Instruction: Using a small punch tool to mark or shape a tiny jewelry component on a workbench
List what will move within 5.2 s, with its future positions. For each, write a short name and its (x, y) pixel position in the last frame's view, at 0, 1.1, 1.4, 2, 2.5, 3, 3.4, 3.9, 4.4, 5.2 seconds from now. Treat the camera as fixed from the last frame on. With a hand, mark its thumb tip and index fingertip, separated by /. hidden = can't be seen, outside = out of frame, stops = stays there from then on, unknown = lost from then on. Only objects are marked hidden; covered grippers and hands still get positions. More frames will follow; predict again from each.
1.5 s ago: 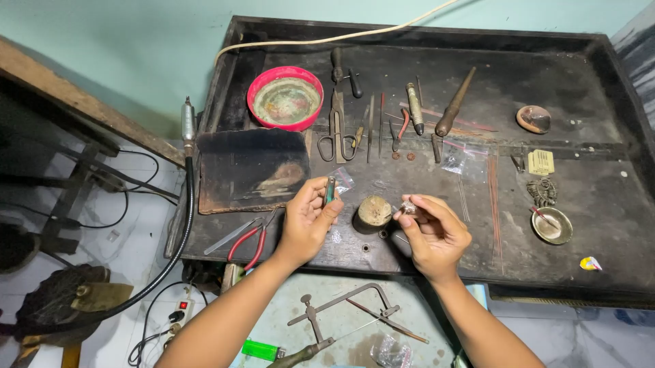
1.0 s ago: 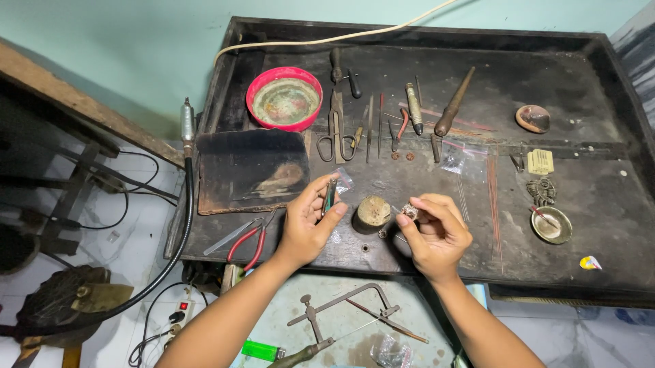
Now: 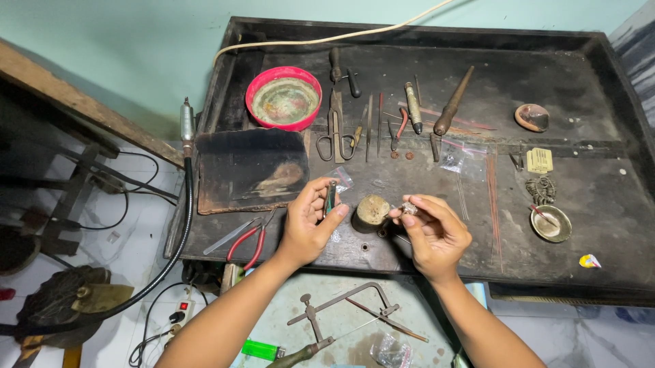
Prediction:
green and silver nail clipper: (331, 198) (331, 200) (331, 199) (332, 200) (333, 199) (332, 200) (332, 199) (337, 205) (337, 215) (339, 222)
left hand: (344, 207)/(337, 183) (343, 207)/(338, 184) (343, 207)/(337, 184) (345, 207)/(338, 184) (345, 208)/(339, 185) (345, 208)/(339, 184) (345, 208)/(339, 185) (355, 216)/(346, 185) (361, 225)/(353, 192) (367, 229)/(361, 197)
right hand: (405, 214)/(412, 200) (402, 216)/(413, 201) (400, 217)/(413, 204) (410, 212)/(416, 195) (403, 217)/(425, 191) (401, 218)/(423, 192) (400, 219)/(422, 192) (397, 219)/(418, 195) (396, 219)/(416, 199) (396, 221)/(416, 203)

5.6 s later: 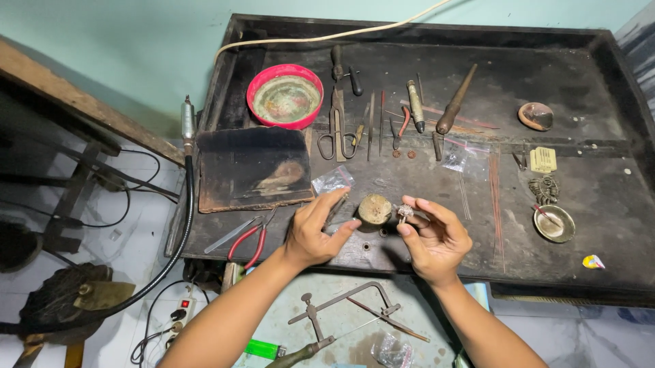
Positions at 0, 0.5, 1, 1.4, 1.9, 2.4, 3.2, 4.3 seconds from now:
ornate silver ring: (404, 213) (408, 222) (408, 228) (409, 229) (409, 229) (409, 231) (416, 224) (416, 227)
right hand: (402, 226)/(423, 202) (404, 235)/(426, 213) (406, 242)/(429, 219) (406, 242)/(430, 219) (406, 240)/(430, 219) (405, 239)/(433, 219) (415, 234)/(423, 215) (414, 238)/(424, 216)

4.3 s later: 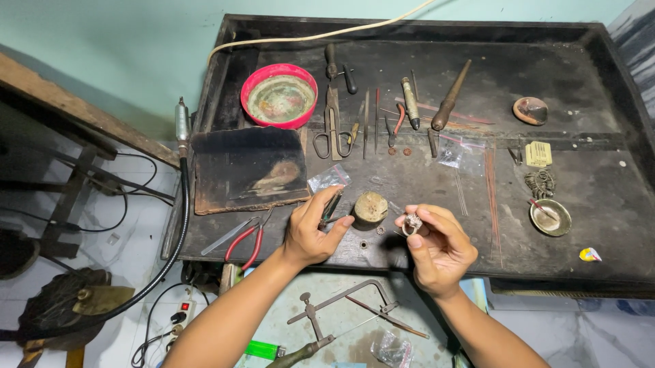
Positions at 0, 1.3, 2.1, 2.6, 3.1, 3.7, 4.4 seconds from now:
green and silver nail clipper: (331, 208) (330, 208) (322, 199) (329, 186) (387, 187) stops
ornate silver ring: (411, 224) (403, 217) (407, 205) (411, 206) (406, 216) (403, 220) (401, 222)
left hand: (351, 216)/(343, 189) (350, 216)/(342, 188) (336, 205)/(330, 180) (340, 193)/(330, 172) (389, 191)/(384, 173) (390, 195)/(387, 178) (390, 197)/(387, 181)
right hand: (410, 235)/(420, 212) (399, 224)/(425, 206) (400, 213)/(414, 199) (404, 214)/(418, 194) (402, 229)/(416, 208) (400, 233)/(414, 212) (397, 232)/(411, 214)

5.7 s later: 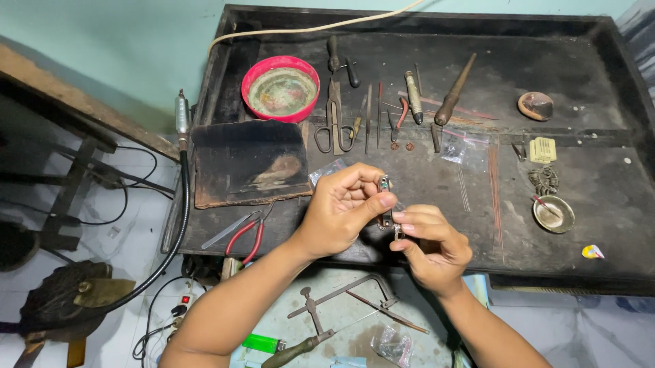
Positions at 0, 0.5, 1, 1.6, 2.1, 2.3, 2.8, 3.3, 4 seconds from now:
green and silver nail clipper: (385, 201) (385, 199) (386, 200) (387, 195) (384, 200) (384, 201) (385, 200) (373, 191) (382, 233)
ornate silver ring: (398, 231) (399, 230) (398, 229) (401, 226) (398, 228) (398, 229) (400, 230) (408, 225) (442, 202)
left hand: (389, 196)/(387, 187) (389, 192)/(387, 186) (386, 191)/(384, 186) (393, 198)/(388, 186) (388, 195)/(386, 189) (387, 195)/(384, 191) (387, 198)/(383, 191) (380, 197)/(377, 178) (384, 247)/(384, 225)
right hand: (391, 243)/(402, 230) (392, 240)/(402, 227) (392, 238)/(402, 227) (396, 236)/(405, 226) (392, 237)/(401, 228) (392, 239)/(401, 228) (394, 239)/(403, 228) (402, 236)/(414, 226) (439, 214)/(457, 206)

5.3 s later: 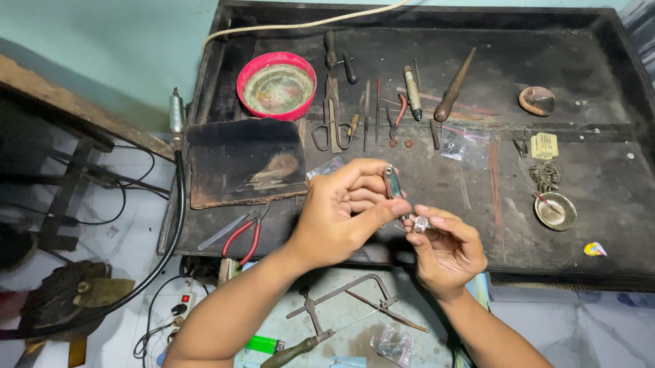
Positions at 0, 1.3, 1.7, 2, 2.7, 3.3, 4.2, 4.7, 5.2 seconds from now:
green and silver nail clipper: (395, 190) (396, 195) (398, 196) (398, 197) (398, 200) (393, 206) stops
ornate silver ring: (420, 224) (415, 231) (413, 230) (411, 230) (410, 231) (408, 238) stops
left hand: (399, 206)/(394, 172) (405, 209)/(397, 187) (405, 211)/(396, 187) (405, 210)/(398, 188) (404, 209)/(397, 191) (399, 203)/(394, 193) (398, 201)/(394, 193) (399, 207)/(390, 190) (396, 202)/(389, 190)
right hand: (416, 234)/(437, 223) (413, 245)/(427, 229) (411, 245)/(425, 230) (410, 245)/(424, 230) (408, 246)/(421, 230) (400, 253)/(414, 223) (402, 256)/(416, 238) stops

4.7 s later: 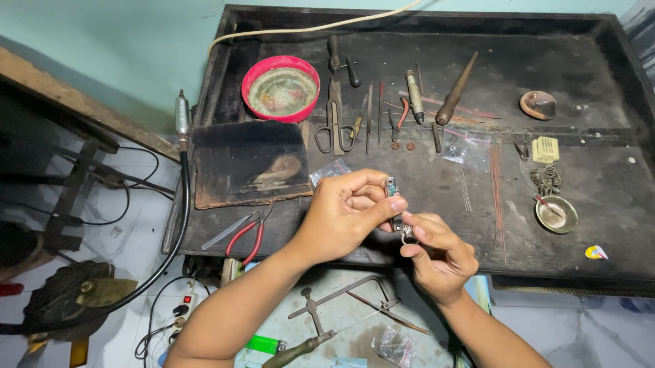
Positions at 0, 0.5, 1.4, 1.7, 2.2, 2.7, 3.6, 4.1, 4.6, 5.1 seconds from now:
green and silver nail clipper: (394, 203) (393, 205) (394, 204) (394, 203) (393, 206) (394, 206) (396, 206) (393, 231) (383, 245) (386, 220)
ornate silver ring: (408, 235) (406, 236) (407, 235) (407, 233) (406, 235) (408, 238) (413, 241) (423, 247) (403, 253) (402, 251)
left hand: (400, 207)/(391, 190) (397, 202)/(390, 190) (400, 209)/(392, 190) (399, 206)/(392, 192) (397, 202)/(392, 189) (398, 206)/(394, 190) (399, 212)/(395, 196) (397, 255)/(405, 225) (380, 265)/(400, 225) (391, 238)/(397, 204)
right hand: (405, 252)/(416, 234) (405, 252)/(415, 236) (407, 252)/(417, 236) (406, 250)/(417, 234) (404, 252)/(415, 236) (407, 255)/(419, 239) (419, 256)/(426, 242) (432, 266)/(433, 246) (398, 263)/(406, 247) (404, 259)/(409, 244)

